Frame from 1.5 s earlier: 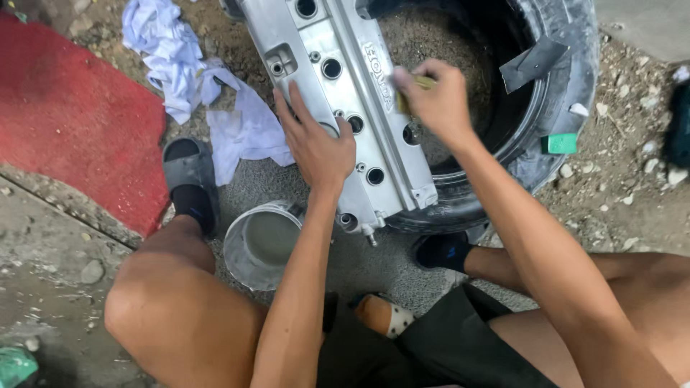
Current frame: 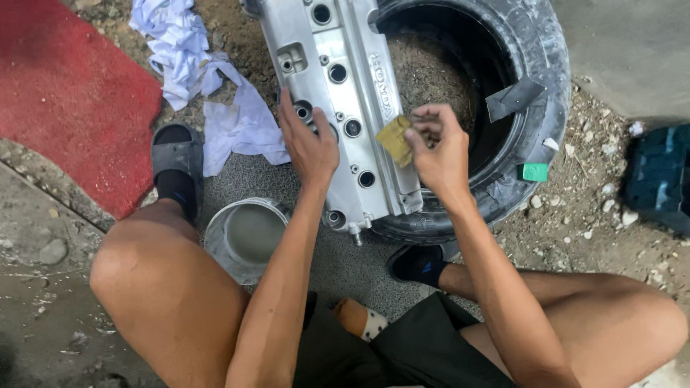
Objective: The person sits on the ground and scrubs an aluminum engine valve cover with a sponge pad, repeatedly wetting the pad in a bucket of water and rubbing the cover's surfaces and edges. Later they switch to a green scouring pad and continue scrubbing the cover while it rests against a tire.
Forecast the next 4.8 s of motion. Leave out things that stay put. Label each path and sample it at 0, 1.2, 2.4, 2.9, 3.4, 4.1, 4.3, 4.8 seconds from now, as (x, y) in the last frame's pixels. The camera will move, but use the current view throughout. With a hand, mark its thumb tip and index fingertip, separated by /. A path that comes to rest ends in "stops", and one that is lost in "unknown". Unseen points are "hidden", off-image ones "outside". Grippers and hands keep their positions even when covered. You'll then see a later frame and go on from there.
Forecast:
yellow scrubbing pad: (396, 140) hidden (352, 154) (374, 212) (361, 118) hidden hidden hidden
aluminum Honda valve cover: (340, 95) (338, 94) (336, 92) (333, 92) (339, 89) (327, 94) (328, 97) (322, 90)
left hand: (317, 111)/(283, 88) (314, 113)/(285, 92) (313, 110)/(283, 91) (315, 107)/(281, 87) (362, 118)/(361, 100) outside (348, 19)/outside (378, 136)/(355, 109)
right hand: (408, 132)/(410, 117) (355, 129)/(333, 89) (367, 187)/(355, 157) (404, 219)/(374, 205) (374, 111)/(371, 97) (374, 82)/(379, 80) (373, 83)/(379, 86) (375, 79)/(372, 83)

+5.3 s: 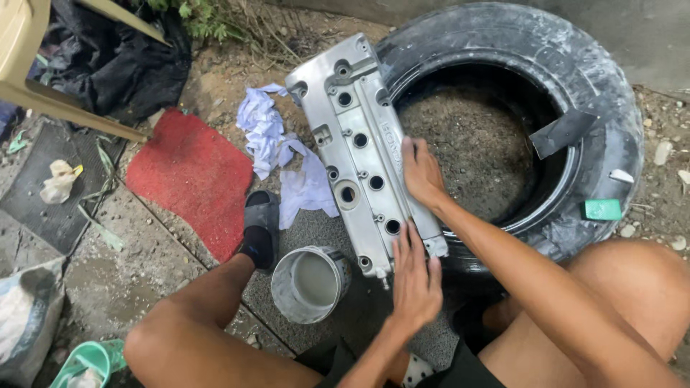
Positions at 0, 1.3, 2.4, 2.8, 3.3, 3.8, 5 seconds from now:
yellow scrubbing pad: hidden (424, 257) (423, 265) (420, 254) (411, 244) (405, 229) hidden
left hand: (437, 256)/(410, 224) (455, 298)/(421, 260) (431, 288)/(415, 249) (420, 276)/(412, 241) (406, 281)/(412, 243) (408, 252)/(407, 233) (412, 256)/(401, 216)
right hand: (408, 140)/(412, 144) (401, 148)/(409, 147) (400, 154)/(412, 154) (402, 153)/(412, 152) (400, 155)/(411, 155) (398, 155)/(409, 154) (406, 157)/(412, 157)

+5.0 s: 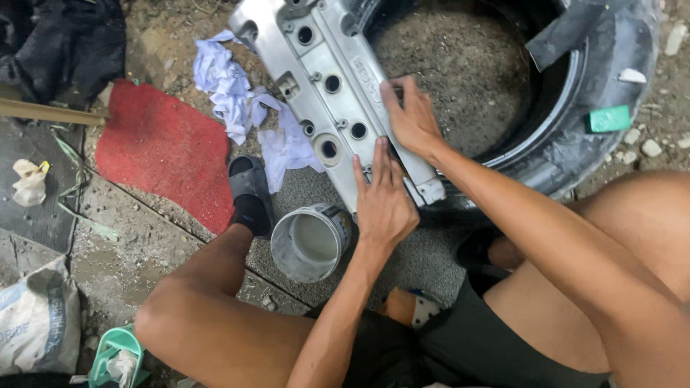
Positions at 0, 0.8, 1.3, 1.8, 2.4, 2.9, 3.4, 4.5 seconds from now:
left hand: (406, 196)/(388, 155) (354, 86)/(337, 61) (333, 50)/(319, 15) (392, 163)/(374, 123) (429, 242)/(418, 202) (429, 227)/(415, 198) (425, 240)/(417, 198) (423, 210)/(396, 163)

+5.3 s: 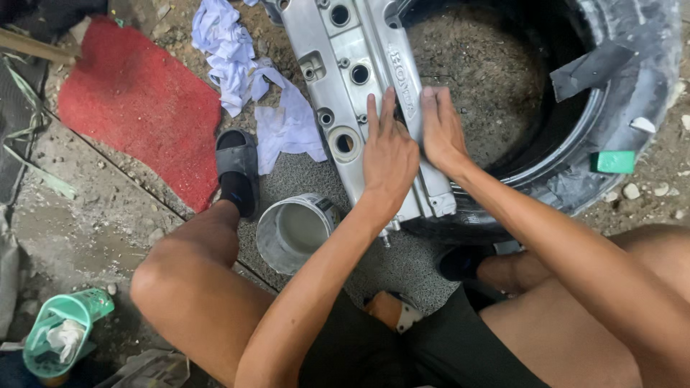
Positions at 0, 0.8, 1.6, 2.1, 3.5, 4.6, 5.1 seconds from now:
yellow scrubbing pad: hidden hidden hidden hidden (364, 183) (365, 164) (361, 142)
aluminum Honda valve cover: (362, 95) (360, 96) (356, 87) (358, 81) (365, 86) stops
left hand: (405, 144)/(392, 131) (363, 34)/(348, 2) (418, 224)/(409, 188) (420, 218)/(420, 192) (395, 214)/(371, 180) (404, 196)/(368, 151) (403, 186)/(364, 141)
right hand: (430, 93)/(426, 99) (415, 93)/(419, 97) (412, 81)/(417, 82) (414, 88)/(422, 85) (427, 98)/(434, 95) (422, 101)/(431, 93) (417, 102)/(429, 94)

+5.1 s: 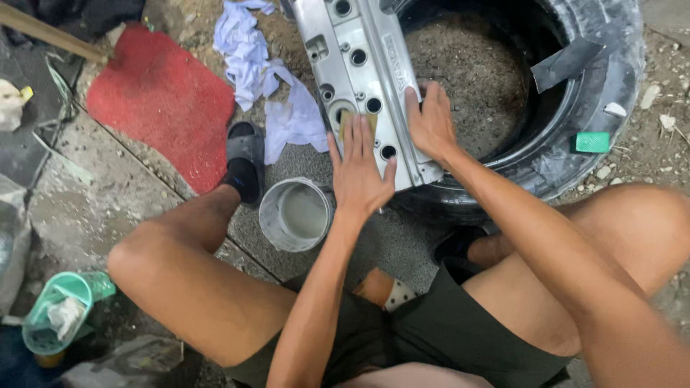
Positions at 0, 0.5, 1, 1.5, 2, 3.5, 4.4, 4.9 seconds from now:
yellow scrubbing pad: (358, 123) (365, 180) (371, 187) (344, 81) (334, 58) outside outside outside
aluminum Honda valve cover: (361, 79) (360, 81) (360, 82) (360, 81) (362, 85) (380, 92) (367, 90) (371, 93)
left hand: (395, 164)/(360, 121) (403, 211)/(369, 169) (408, 227)/(375, 184) (382, 111)/(344, 72) (374, 96)/(336, 55) outside outside outside
right hand: (410, 93)/(421, 88) (408, 93)/(419, 90) (408, 94)/(421, 90) (409, 97)/(420, 94) (412, 102)/(425, 96) (424, 110)/(442, 107) (413, 111)/(430, 108) (418, 115)/(433, 111)

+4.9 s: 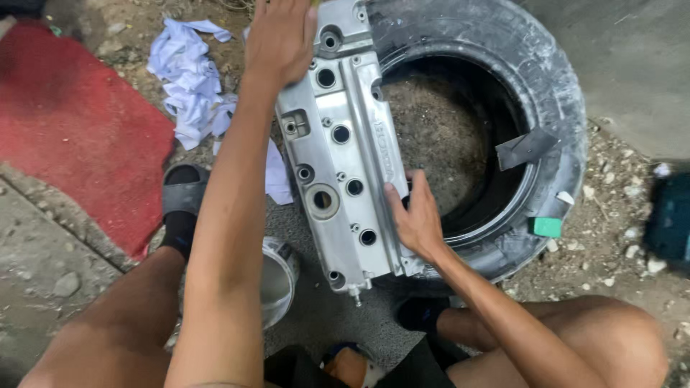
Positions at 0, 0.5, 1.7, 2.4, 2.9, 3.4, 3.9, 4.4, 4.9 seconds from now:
yellow scrubbing pad: (314, 5) hidden (326, 168) (330, 200) (283, 54) (285, 13) outside (265, 24) (275, 10)
aluminum Honda valve cover: (341, 154) (337, 148) (331, 143) (329, 141) (333, 148) stops
left hand: (317, 15)/(310, 3) (322, 117)/(306, 75) (354, 206)/(334, 164) (362, 233)/(334, 195) (315, 84)/(282, 42) (332, 64)/(290, 8) (366, 54)/outside (289, 63)/(257, 7) (323, 59)/(288, 6)
right hand: (390, 186)/(404, 179) (384, 176)/(400, 170) (372, 171)/(391, 164) (369, 175)/(390, 162) (371, 177)/(393, 166) (375, 179)/(393, 172) stops

